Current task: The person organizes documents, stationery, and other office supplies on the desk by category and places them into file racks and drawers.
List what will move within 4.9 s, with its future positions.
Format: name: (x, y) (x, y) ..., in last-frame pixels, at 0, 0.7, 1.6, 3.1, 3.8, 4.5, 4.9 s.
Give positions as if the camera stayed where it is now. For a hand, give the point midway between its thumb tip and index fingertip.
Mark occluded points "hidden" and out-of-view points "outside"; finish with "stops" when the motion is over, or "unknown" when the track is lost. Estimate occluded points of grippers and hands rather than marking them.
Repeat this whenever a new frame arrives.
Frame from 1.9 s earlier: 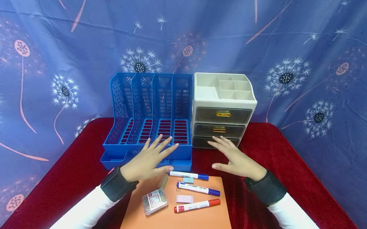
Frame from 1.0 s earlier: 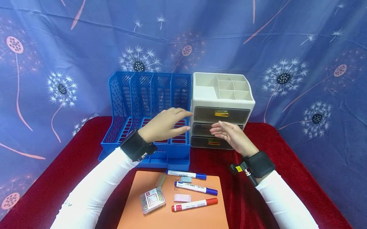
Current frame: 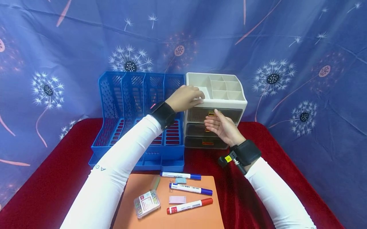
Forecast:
translucent drawer with gold handle: (214, 115) (214, 115) (214, 118) (219, 128) stops
right hand: (215, 114) (213, 113) (214, 117) (221, 136) (220, 139) (193, 182) (192, 202)

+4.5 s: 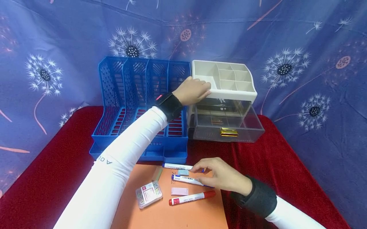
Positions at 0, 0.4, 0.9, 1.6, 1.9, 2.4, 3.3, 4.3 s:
red-capped marker: (192, 198) (192, 198) (191, 199) (193, 194) (199, 179) (213, 158) (232, 114) (225, 123)
right hand: (197, 178) (196, 198) (193, 203) (199, 197) (206, 183) (220, 163) (238, 117) (231, 125)

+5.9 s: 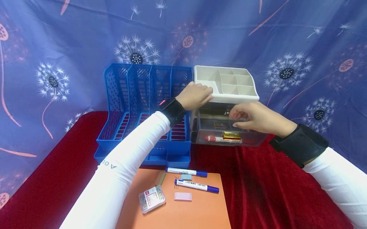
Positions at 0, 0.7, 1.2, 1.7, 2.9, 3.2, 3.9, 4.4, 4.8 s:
blue-capped marker: (197, 186) (197, 186) (197, 186) (197, 186) (197, 186) (197, 185) (197, 185) (197, 179) (202, 169)
right hand: (237, 123) (228, 132) (219, 147) (211, 168) (205, 188) (204, 189) (204, 188) (207, 182) (213, 174)

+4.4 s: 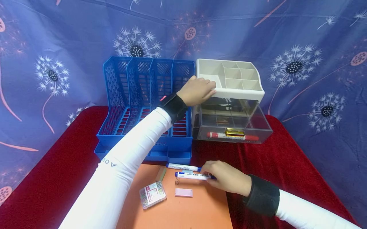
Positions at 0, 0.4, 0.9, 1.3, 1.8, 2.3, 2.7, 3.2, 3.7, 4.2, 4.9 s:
blue-capped marker: (198, 176) (203, 167) (213, 154) (218, 149) (224, 137) (234, 122) (234, 118) (231, 120) (227, 121) (225, 124) (225, 125)
right hand: (207, 180) (214, 172) (224, 159) (229, 154) (237, 142) (246, 127) (247, 121) (242, 122) (238, 124) (237, 126) (237, 129)

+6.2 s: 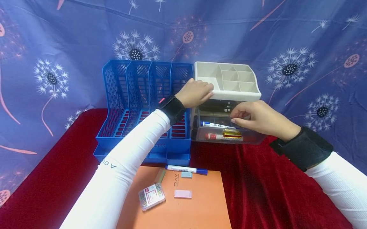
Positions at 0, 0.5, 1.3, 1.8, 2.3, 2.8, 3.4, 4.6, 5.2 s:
blue-capped marker: (187, 169) (187, 169) (187, 169) (187, 169) (187, 169) (187, 169) (185, 168) (187, 169) (192, 164)
right hand: (236, 121) (232, 125) (210, 162) (207, 174) (205, 171) (200, 169) (197, 172) (198, 173) (206, 167)

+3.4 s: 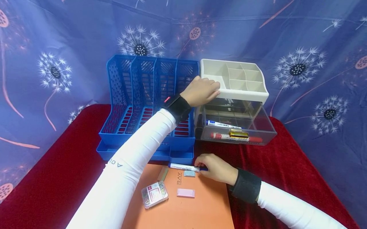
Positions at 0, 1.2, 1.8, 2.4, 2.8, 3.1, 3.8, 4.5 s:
blue-capped marker: (189, 167) (191, 169) (198, 164) (206, 152) (213, 143) (223, 136) (240, 117) (238, 113)
right hand: (201, 172) (202, 173) (210, 167) (220, 156) (228, 147) (239, 140) (254, 121) (254, 116)

